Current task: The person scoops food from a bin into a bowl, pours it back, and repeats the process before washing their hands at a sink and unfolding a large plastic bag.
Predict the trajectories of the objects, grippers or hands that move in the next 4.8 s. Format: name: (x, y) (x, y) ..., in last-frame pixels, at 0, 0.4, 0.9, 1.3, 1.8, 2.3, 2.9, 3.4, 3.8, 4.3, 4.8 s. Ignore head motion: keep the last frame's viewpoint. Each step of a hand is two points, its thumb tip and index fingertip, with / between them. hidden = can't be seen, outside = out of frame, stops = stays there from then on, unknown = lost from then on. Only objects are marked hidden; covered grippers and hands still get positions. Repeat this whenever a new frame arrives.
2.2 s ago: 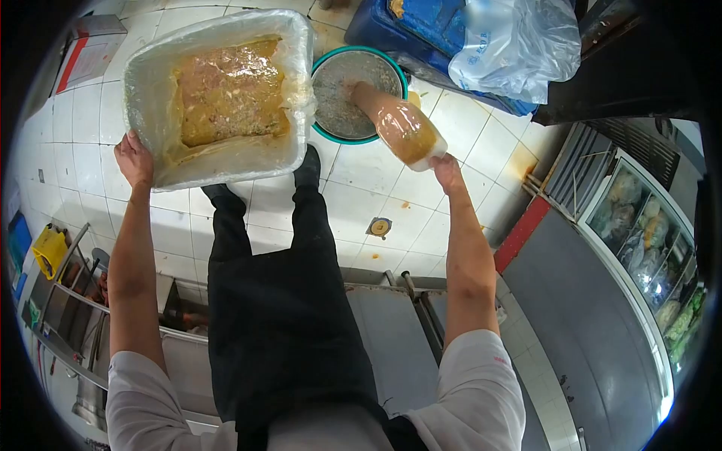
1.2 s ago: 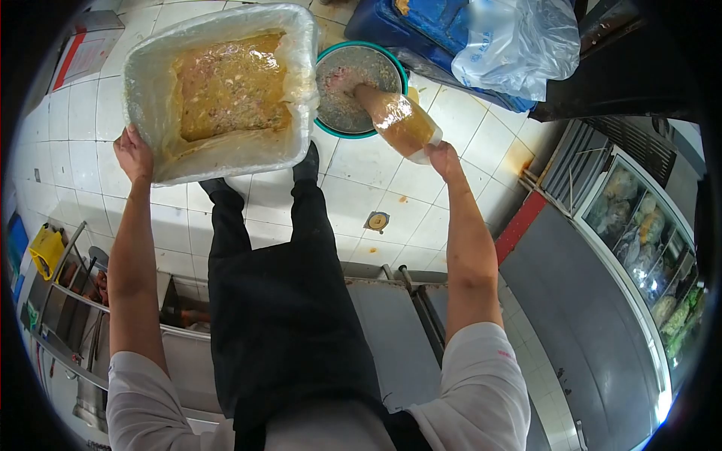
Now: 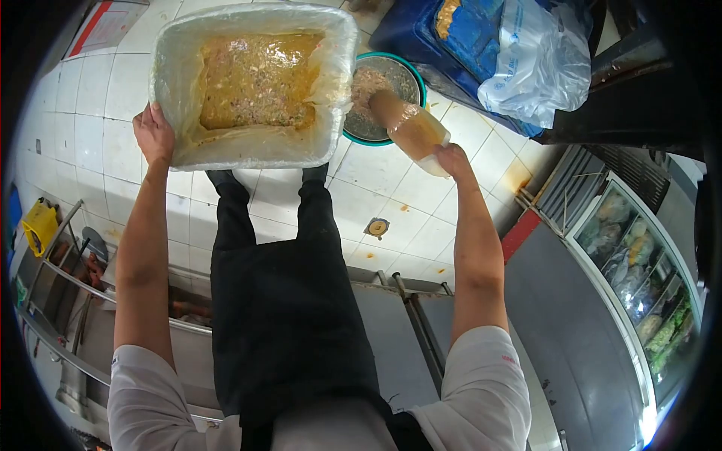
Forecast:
white plastic jug scoop: (420, 138) (421, 138) (416, 128) (413, 122) (188, 76) (220, 61) (241, 55) (231, 64) (234, 66) (218, 77) (363, 80)
right hand: (437, 148)/(437, 154) (427, 139)/(437, 147) (409, 121)/(432, 133) (430, 130)/(439, 146) (187, 88)/(231, 80) (196, 61)/(223, 56) (208, 63)/(236, 54) (230, 65)/(248, 62) (262, 70)/(272, 68) (260, 93)/(255, 85) (420, 147)/(403, 111)

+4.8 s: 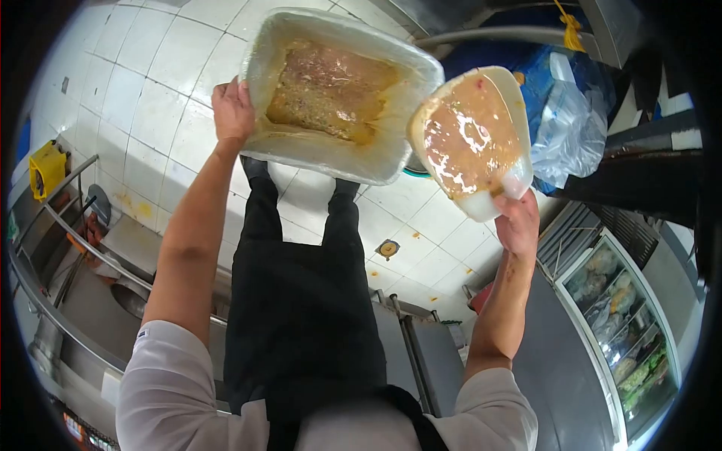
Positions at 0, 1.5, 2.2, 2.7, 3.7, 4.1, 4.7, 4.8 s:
white plastic jug scoop: (472, 141) (457, 180) (458, 181) (456, 179) (457, 180) (463, 180) (467, 179) (469, 179)
left hand: (245, 84)/(241, 76) (247, 84)/(240, 83) (247, 83)/(240, 82) (247, 84)/(239, 83) (264, 84)/(249, 79) (425, 199)/(426, 185) (425, 186)/(427, 177) (426, 183)/(427, 176)
right hand: (501, 199)/(491, 171) (470, 205)/(469, 203) (471, 204)/(469, 202) (468, 200)/(467, 202) (469, 196)/(468, 201) (472, 195)/(469, 202) (475, 191)/(473, 197) (476, 189)/(473, 196)

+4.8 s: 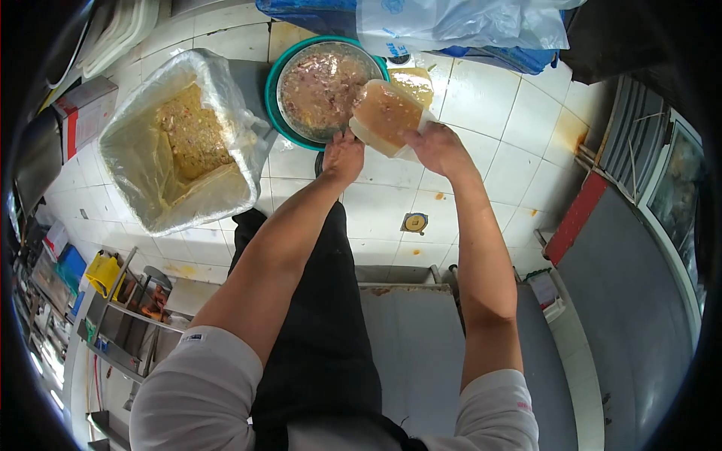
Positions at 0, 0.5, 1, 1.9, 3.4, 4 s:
white plastic jug scoop: (390, 118) (378, 113) (369, 120) (230, 188) (140, 159) (133, 161)
left hand: (356, 151)/(358, 140) (345, 154)/(349, 134) (241, 224)/(238, 202) (124, 189)/(113, 187) (165, 193)/(164, 188) (161, 196)/(158, 190)
right hand: (404, 130)/(422, 138) (381, 123)/(415, 131) (355, 117)/(391, 120) (240, 248)/(281, 223) (372, 121)/(376, 133) (367, 125)/(365, 140)

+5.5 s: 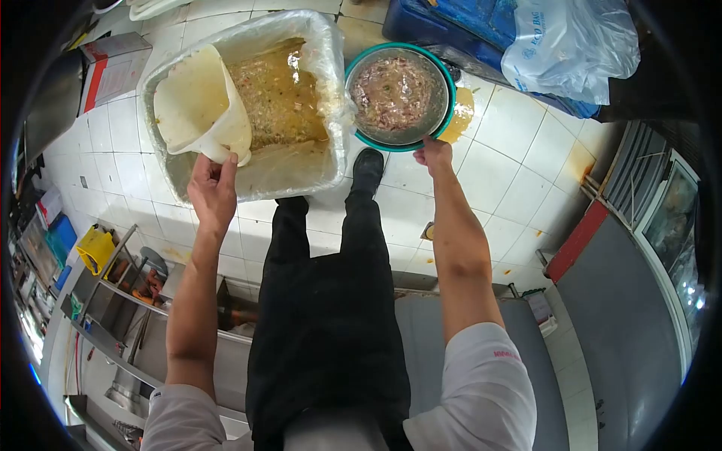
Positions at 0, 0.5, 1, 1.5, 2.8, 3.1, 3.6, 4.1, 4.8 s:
white plastic jug scoop: (201, 106) (193, 112) (183, 120) (193, 131) (240, 91) (237, 89) (233, 93) (202, 115) (354, 115)
left hand: (232, 157)/(226, 151) (225, 161)/(219, 154) (223, 188)/(214, 181) (204, 202)/(198, 185) (156, 157)/(153, 148) stops
right hand: (425, 131)/(418, 143) (427, 133)/(423, 145) (232, 190)/(245, 173) (193, 165)/(228, 176) (217, 91)/(246, 86) (220, 88)/(247, 82) (249, 96)/(261, 96) (230, 129)/(233, 122) (428, 218)/(412, 167)

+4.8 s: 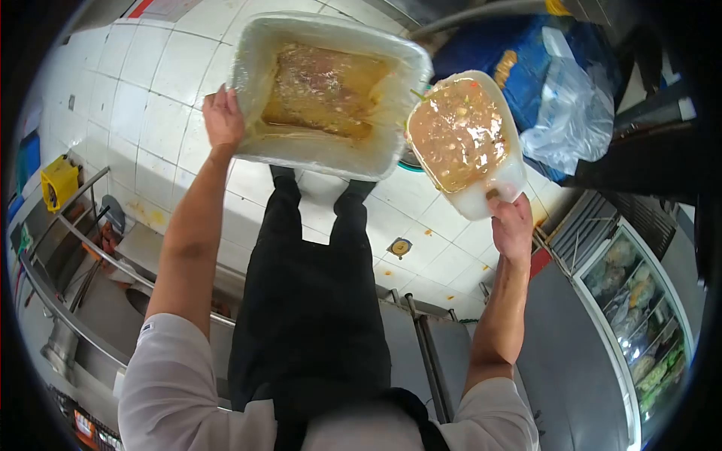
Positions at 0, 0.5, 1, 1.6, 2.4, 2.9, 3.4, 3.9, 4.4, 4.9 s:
white plastic jug scoop: (467, 142) (460, 177) (447, 171) (446, 172) (445, 173) (446, 171) (446, 170) (448, 172) (454, 169) (458, 161)
right hand: (494, 204)/(485, 179) (480, 212)/(475, 203) (467, 201)/(464, 198) (466, 200)/(465, 198) (466, 196)/(466, 197) (468, 191)/(467, 199) (466, 188)/(463, 194) (464, 181)/(469, 189) (456, 162)/(468, 173) (464, 168)/(470, 187)

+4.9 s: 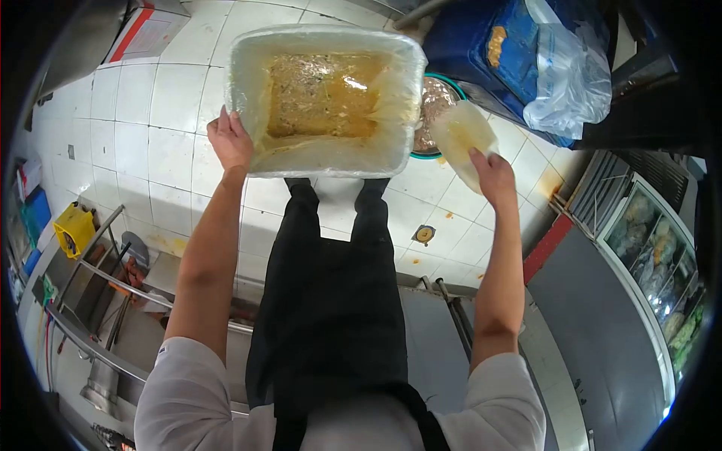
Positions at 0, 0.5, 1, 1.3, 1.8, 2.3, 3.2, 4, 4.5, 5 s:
white plastic jug scoop: (466, 143) (301, 96) (317, 107) stops
left hand: (237, 115)/(226, 106) (229, 124)/(216, 116) (328, 151)/(326, 138) (436, 173)/(431, 167) (400, 142)/(392, 150) (402, 136)/(393, 144) (405, 138)/(392, 139) (402, 156)/(391, 140) (406, 159)/(397, 147) (405, 145)/(404, 152)
right hand: (473, 151)/(482, 169) (307, 110)/(329, 115) (401, 130)/(402, 129) (473, 139)/(472, 140) (464, 116)/(470, 112) (465, 116)/(469, 113) (465, 122)/(471, 118) (458, 138)/(462, 142) (457, 137)/(460, 144) (454, 146)/(457, 149)

